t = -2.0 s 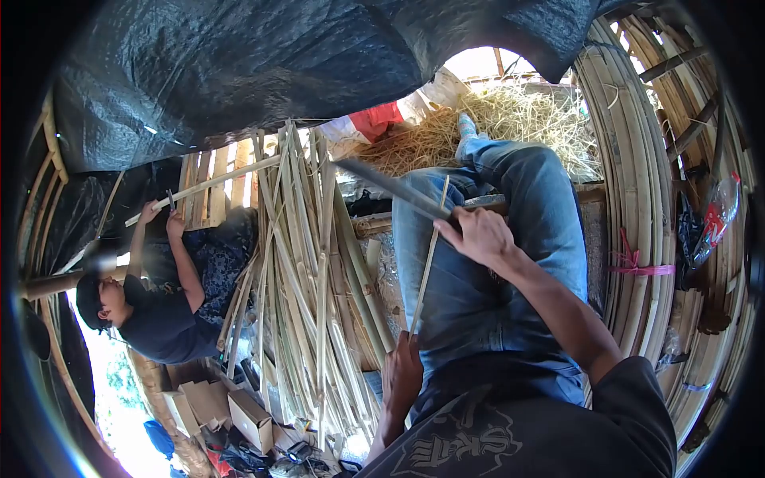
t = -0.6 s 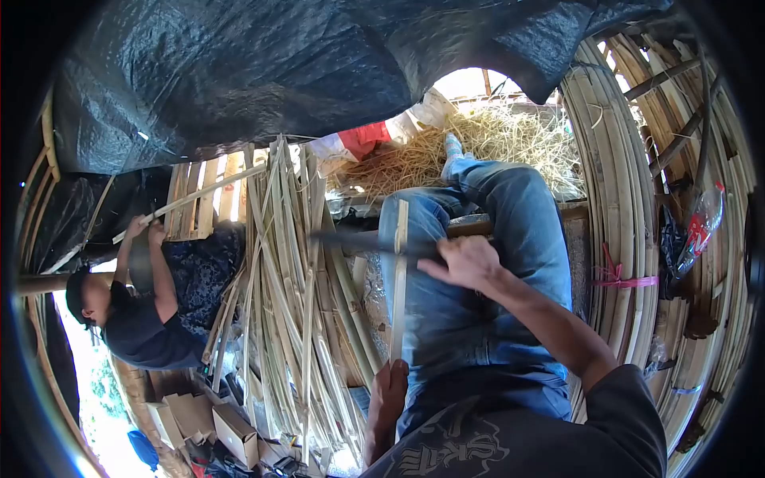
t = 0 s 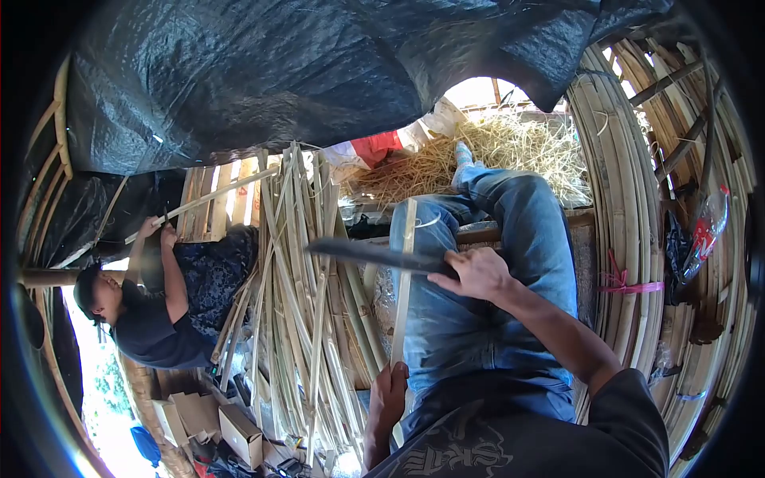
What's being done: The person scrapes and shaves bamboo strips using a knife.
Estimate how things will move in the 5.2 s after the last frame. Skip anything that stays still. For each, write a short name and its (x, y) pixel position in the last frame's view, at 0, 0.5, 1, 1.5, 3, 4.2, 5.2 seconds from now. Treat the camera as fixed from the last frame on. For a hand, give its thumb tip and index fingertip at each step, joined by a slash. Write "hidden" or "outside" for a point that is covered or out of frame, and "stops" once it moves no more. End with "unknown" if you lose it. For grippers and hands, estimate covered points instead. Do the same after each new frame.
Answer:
long dark machete: (392, 258) (394, 263) (419, 183) (450, 170) (382, 262) (387, 273) (429, 171)
left hand: (400, 364)/(405, 378) (389, 366)/(395, 377) (402, 372)/(410, 392) (405, 370)/(414, 386) (407, 347)/(412, 366) (413, 352)/(414, 369) (405, 381)/(405, 396)
right hand: (432, 278)/(457, 261) (431, 281)/(457, 264) (446, 218)/(462, 234) (451, 219)/(461, 238) (425, 283)/(450, 265) (437, 283)/(455, 263) (452, 205)/(476, 206)

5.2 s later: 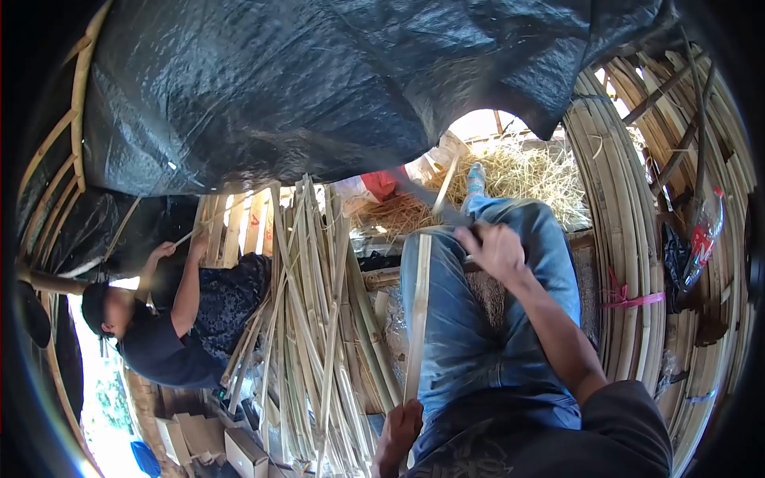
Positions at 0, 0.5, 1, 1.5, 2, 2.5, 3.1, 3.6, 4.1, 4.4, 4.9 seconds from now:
long dark machete: (436, 203) (446, 183) (396, 288) (421, 239) (399, 276) (422, 240) (401, 270) (423, 244) (452, 211) (479, 185) (525, 164)
flat bamboo strip: (417, 335) (417, 312) (416, 319) (413, 353) (419, 319) (417, 337) (417, 317) (415, 339) (429, 316) (441, 306) (476, 288)
left hand: (416, 403)/(416, 418) (421, 392)/(423, 400) (411, 375)/(405, 372) (406, 417)/(405, 424) (410, 375)/(405, 377) (403, 401)/(400, 402) (415, 373)/(409, 367) (406, 408)/(403, 409) (417, 388)/(416, 388) (424, 382)/(421, 382) (452, 385)/(455, 387)
right hand: (458, 235)/(480, 235) (475, 230)/(479, 259) (431, 305)/(453, 293) (445, 264)/(467, 266) (432, 299)/(452, 296) (445, 269)/(465, 265) (435, 296)/(454, 292) (444, 267)/(463, 267) (457, 252)/(453, 271) (459, 250)/(456, 252) (495, 241)/(497, 235)

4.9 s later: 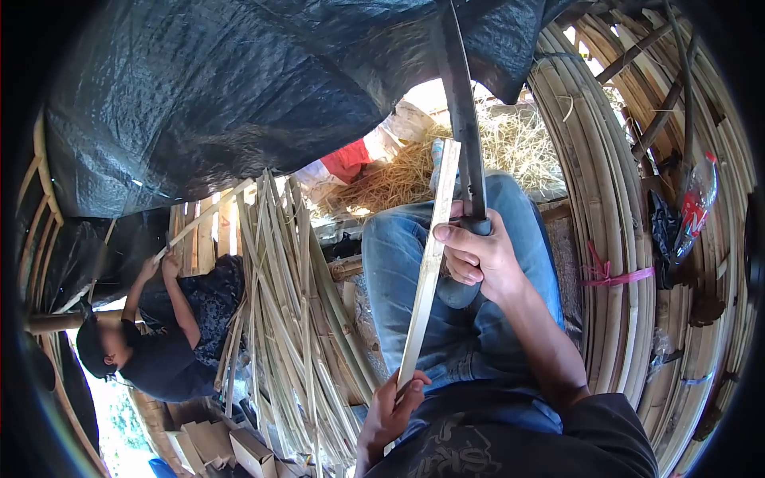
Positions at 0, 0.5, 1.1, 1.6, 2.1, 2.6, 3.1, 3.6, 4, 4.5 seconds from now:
long dark machete: (467, 137) (470, 137) (350, 275) (373, 290) (367, 276) (382, 272) (384, 244) (487, 125) (372, 264) (386, 277)
flat bamboo strip: (427, 281) (429, 293) (404, 273) (408, 279) (403, 285) (405, 283) (406, 283) (400, 274) (418, 276) (419, 280)
left hand: (416, 381)/(422, 381) (426, 385)/(435, 375) (397, 351)/(401, 352) (397, 358)/(391, 356) (393, 358)/(386, 357) (395, 358)/(390, 359) (395, 362)/(391, 364) (382, 349)/(380, 340) (396, 352)/(403, 352) (399, 358)/(405, 363)
right hand: (436, 232)/(442, 223) (440, 237)/(448, 229) (413, 317)/(436, 301) (424, 315)/(451, 288) (422, 303)/(452, 282) (430, 300)/(460, 275) (437, 281)/(469, 258) (463, 225)/(446, 220) (425, 301)/(444, 281) (444, 298)/(470, 269)

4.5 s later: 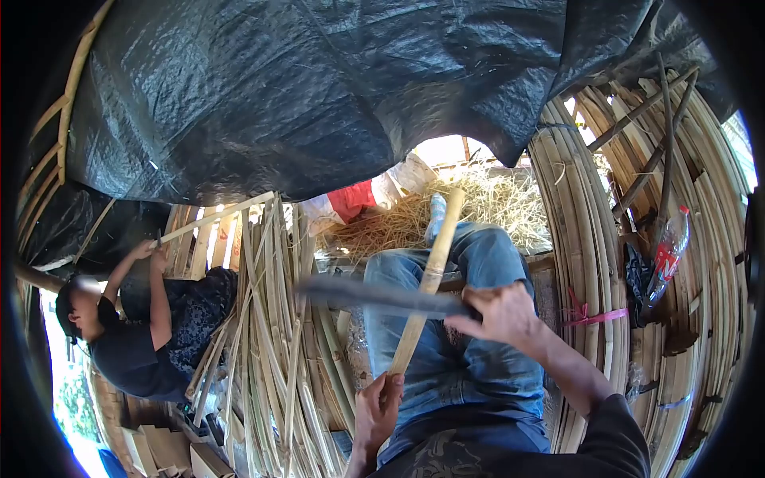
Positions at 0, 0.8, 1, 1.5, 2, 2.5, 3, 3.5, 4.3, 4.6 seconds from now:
long dark machete: (397, 300) (389, 317) (413, 263) (401, 265) (403, 263) (383, 300) (448, 229) (456, 228) (439, 250) (422, 292)
left hand: (398, 377)/(401, 384) (396, 377)/(398, 385) (398, 379)/(400, 389) (399, 372)/(392, 380) (398, 374)/(391, 384) (399, 379)/(401, 400) (395, 378)/(397, 389) (392, 375)/(395, 392) (390, 374)/(391, 399) (397, 371)/(398, 396)
right hand: (448, 322)/(470, 299) (448, 328)/(473, 307) (462, 291)/(487, 281) (444, 317)/(470, 303) (447, 301)/(472, 284) (446, 314)/(466, 298) (481, 264)/(479, 291) (501, 257)/(493, 295) (492, 281)/(498, 314) (484, 297)/(494, 327)

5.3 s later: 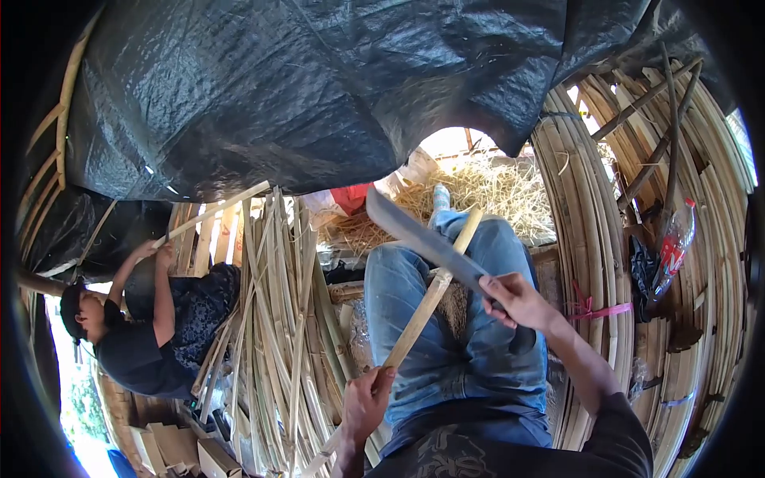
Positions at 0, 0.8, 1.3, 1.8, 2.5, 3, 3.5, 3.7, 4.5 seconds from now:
long dark machete: (438, 247) (449, 229) (422, 279) (432, 261) (414, 284) (433, 244) (433, 241) (484, 209) (517, 155)
flat bamboo strip: (420, 319) (421, 319) (423, 314) (420, 314) (412, 309) (409, 310) (411, 306) (404, 298) (437, 339)
left hand: (392, 370)/(390, 376) (394, 373)/(394, 382) (396, 367)/(394, 372) (394, 368)/(389, 373) (389, 364)/(389, 385) (388, 367)/(387, 394) (389, 364)/(389, 390) (388, 360)/(391, 385) (322, 397)/(355, 397)
right hand: (483, 277)/(491, 312) (485, 266)/(488, 302) (475, 293)/(487, 323) (482, 278)/(490, 314) (473, 295)/(486, 324) (482, 281)/(489, 315) (484, 279)/(489, 314) (498, 255)/(482, 275) (493, 195)/(488, 191)

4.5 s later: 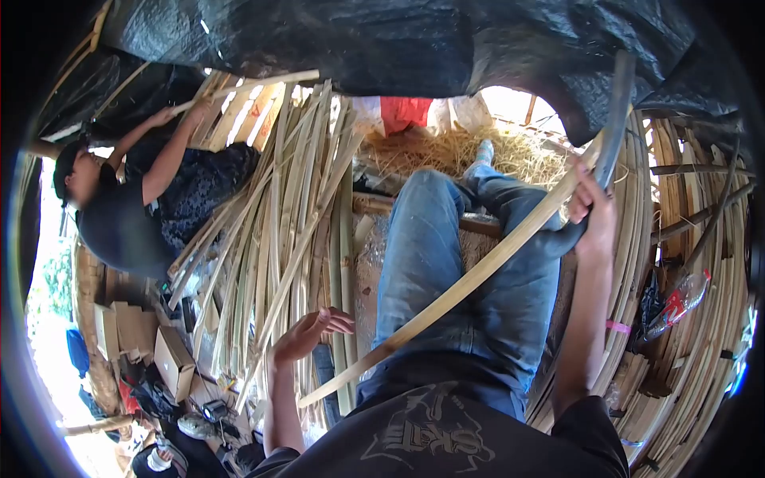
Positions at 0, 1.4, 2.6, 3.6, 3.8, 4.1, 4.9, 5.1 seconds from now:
long dark machete: (611, 143) (387, 288) (426, 238) (425, 242) (414, 278) (406, 280) (406, 246) (403, 232)
flat bamboo strip: (471, 281) (422, 245) (447, 219) (449, 210) (450, 210) (451, 210) (428, 229) (421, 224)
left hand: (323, 308)/(352, 318) (389, 316)/(392, 330) (410, 313)/(411, 334) (412, 307)/(412, 327) (414, 310)/(413, 329) (412, 314)/(412, 332) (403, 308)/(406, 322) (403, 317)/(397, 309)
right hand: (580, 165)/(570, 161) (437, 304)/(439, 274) (474, 258)/(491, 247) (477, 265)/(492, 253) (472, 273)/(486, 259) (465, 284)/(477, 269) (450, 267)/(465, 252) (445, 259)/(463, 245)

